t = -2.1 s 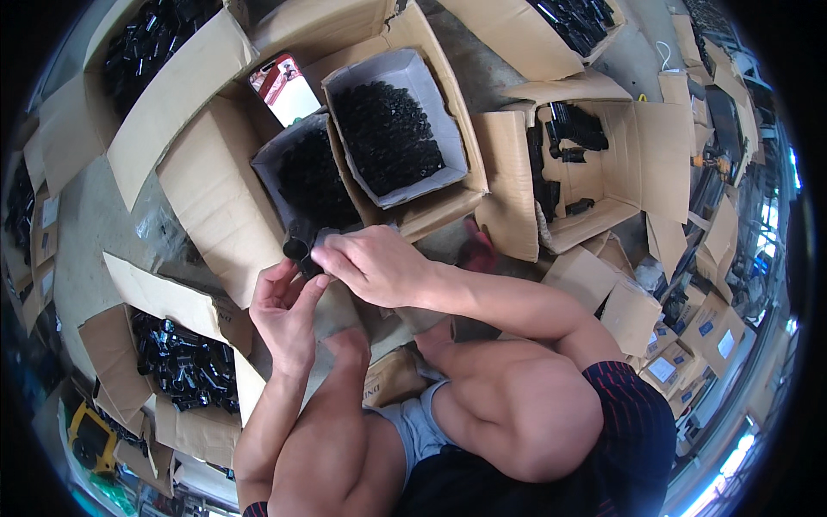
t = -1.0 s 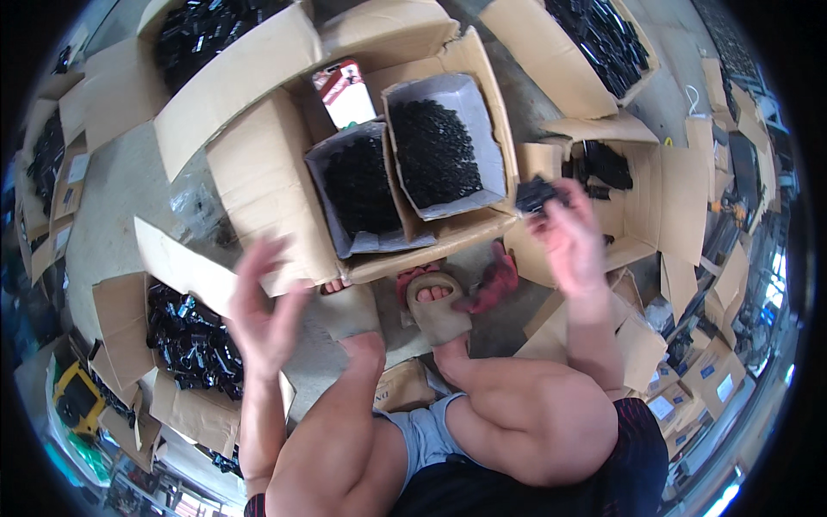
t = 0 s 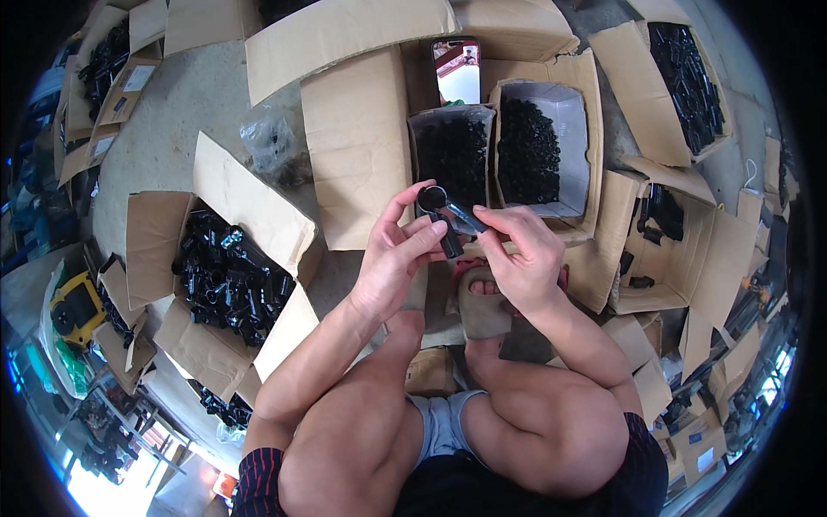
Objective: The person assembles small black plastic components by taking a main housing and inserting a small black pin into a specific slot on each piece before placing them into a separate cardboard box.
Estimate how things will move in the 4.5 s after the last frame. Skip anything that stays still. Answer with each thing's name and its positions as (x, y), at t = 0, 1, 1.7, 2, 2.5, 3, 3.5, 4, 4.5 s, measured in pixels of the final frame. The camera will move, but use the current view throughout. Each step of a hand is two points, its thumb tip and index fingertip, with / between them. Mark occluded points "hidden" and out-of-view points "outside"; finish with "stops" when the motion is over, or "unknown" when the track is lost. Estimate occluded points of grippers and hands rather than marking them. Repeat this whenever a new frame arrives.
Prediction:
black pipe joint clamp: (446, 217) (442, 225) (442, 223) (452, 218) (389, 221) (402, 222) (407, 227) (426, 226) (451, 222)
left hand: (440, 223)/(430, 183) (445, 234)/(432, 197) (450, 231)/(431, 194) (451, 227)/(433, 189) (392, 220)/(376, 187) (404, 228)/(387, 195) (415, 241)/(390, 184) (440, 254)/(421, 193) (447, 248)/(453, 222)
right hand: (485, 226)/(482, 208) (470, 244)/(465, 223) (476, 242)/(469, 224) (481, 242)/(471, 225) (469, 160)/(465, 154) (461, 180)/(453, 176) (445, 226)/(443, 212) (443, 240)/(441, 221) (460, 229)/(462, 204)

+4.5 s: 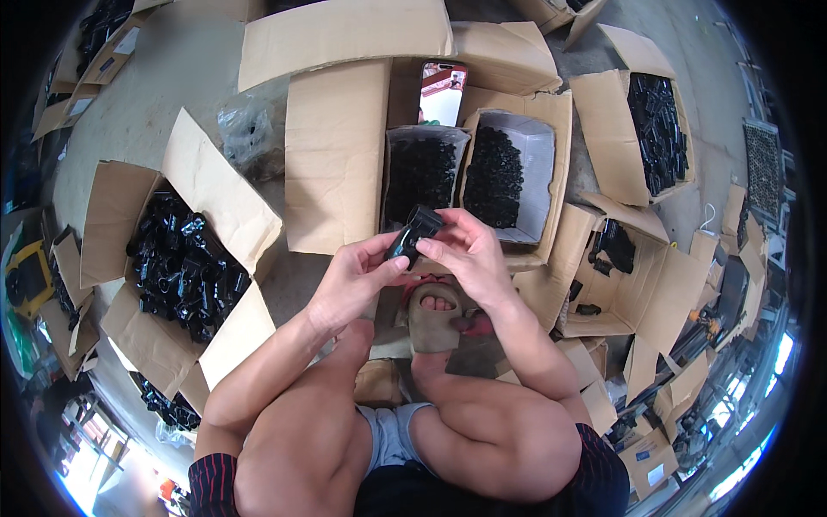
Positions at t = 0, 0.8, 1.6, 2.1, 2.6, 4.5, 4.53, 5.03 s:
black pipe joint clamp: (413, 235) (398, 232) (410, 217) (413, 213) (412, 220) (607, 244) (606, 241) (601, 234)
left hand: (408, 260)/(415, 236) (389, 257)/(391, 234) (409, 251)/(401, 219) (414, 248)/(403, 217) (416, 248)/(402, 217) (150, 240)/(168, 194) (143, 247)/(159, 202) (234, 228)/(258, 205)
right hand: (422, 243)/(425, 220) (465, 196)/(465, 192) (432, 226)/(434, 214) (433, 222)/(436, 214) (427, 219)/(435, 219) (614, 254)/(613, 255) (611, 252)/(612, 252) (598, 245)/(606, 245)

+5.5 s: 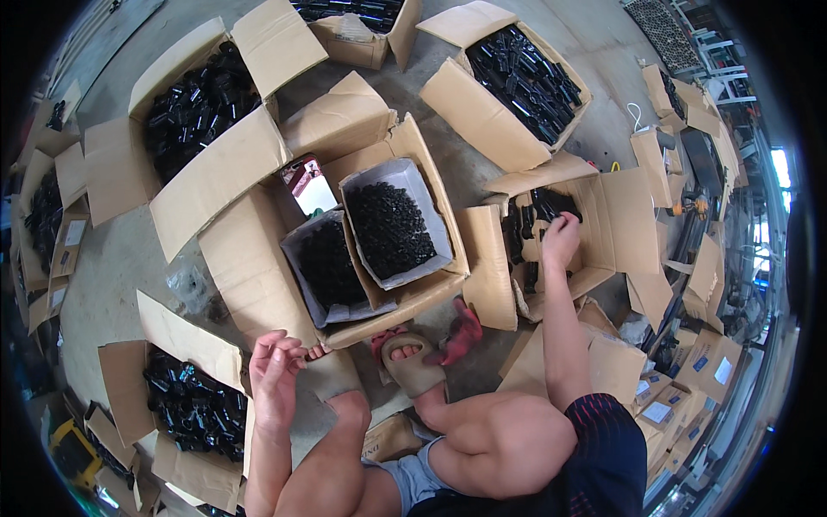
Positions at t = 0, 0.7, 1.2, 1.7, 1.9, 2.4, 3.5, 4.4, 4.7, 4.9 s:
black pipe joint clamp: hidden (355, 338) (344, 326) (350, 327) (347, 329) (347, 339) (312, 330) (317, 325) (320, 324) (329, 320)
left hand: (278, 351)/(280, 334) (375, 358)/(359, 324) (352, 346)/(341, 322) (359, 355)/(342, 308) (359, 354)/(337, 304) (364, 362)/(341, 315) (326, 345)/(294, 308) (336, 345)/(295, 302) (335, 341)/(303, 302) (334, 342)/(310, 304)
right hand: (559, 216)/(562, 211) (358, 330)/(351, 313) (355, 326)/(353, 307) (356, 323)/(352, 300) (355, 328)/(349, 301) (350, 339)/(345, 312) (338, 295)/(324, 283) (338, 325)/(338, 319) stops

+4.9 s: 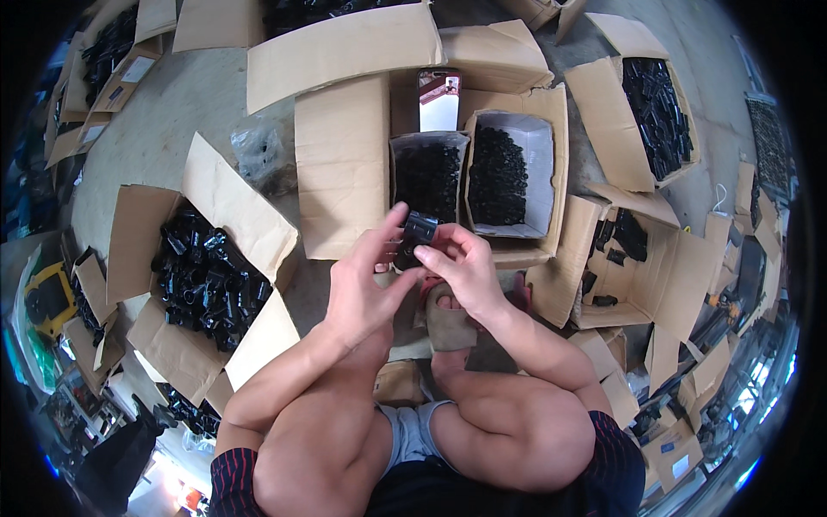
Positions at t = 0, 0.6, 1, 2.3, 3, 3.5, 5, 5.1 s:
left hand: (411, 264)/(405, 214) (407, 258)/(404, 244) (409, 258)/(404, 246) (416, 251)/(410, 241) (419, 254)/(405, 239) (419, 253)/(405, 238) (425, 255)/(405, 242) (429, 255)/(408, 242)
right hand: (418, 251)/(421, 237) (493, 169)/(492, 160) (490, 165)/(494, 161) (436, 246)/(437, 234) (436, 248)/(441, 236) (438, 248)/(440, 234) (433, 239)/(440, 238) (435, 235)/(442, 241)

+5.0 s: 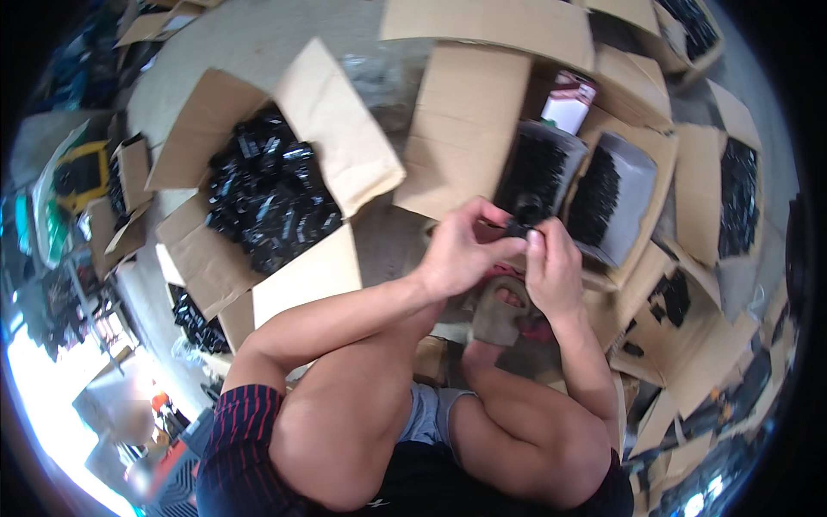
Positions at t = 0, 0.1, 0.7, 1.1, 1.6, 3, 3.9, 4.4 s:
black pipe joint clamp: (525, 217) (524, 217) (526, 225) (521, 263) (643, 273) hidden hidden hidden
black pipe joint clamp: hidden hidden hidden hidden hidden outside (483, 516) outside
left hand: (516, 244)/(500, 224) (520, 245)/(502, 225) (516, 245)/(505, 220) (497, 256)/(506, 238) (221, 228)/(228, 225) unknown
right hand: (530, 231)/(534, 233) (533, 228)/(533, 236) (545, 221)/(546, 254) (548, 246)/(549, 292) (632, 280)/(639, 284) outside outside/(528, 511) outside/(503, 502)

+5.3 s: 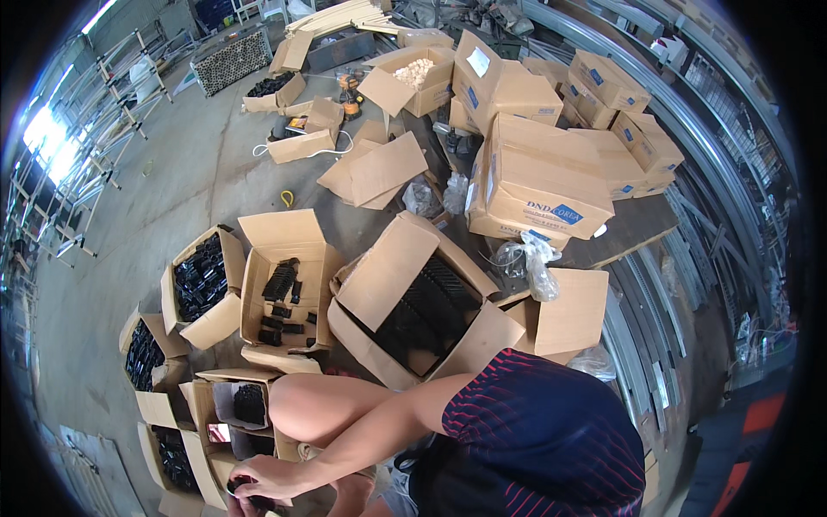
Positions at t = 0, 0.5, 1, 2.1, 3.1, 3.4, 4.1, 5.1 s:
black pipe joint clamp: (248, 492) (274, 481) (283, 452) (271, 471) (271, 463) (270, 463) (273, 463) (267, 459)
left hand: (248, 497)/(237, 481) (277, 489)/(254, 467) (290, 457)/(267, 443) (270, 472)/(266, 470) (276, 463)/(261, 466) (274, 463)/(261, 466) (280, 462)/(259, 464) (272, 464)/(273, 461)
right hand: (240, 491)/(234, 478) (264, 473)/(263, 464) (274, 446)/(275, 438) (253, 448)/(252, 445) (270, 456)/(269, 453) (273, 456)/(270, 454) (274, 462)/(275, 456) (266, 399)/(263, 396)

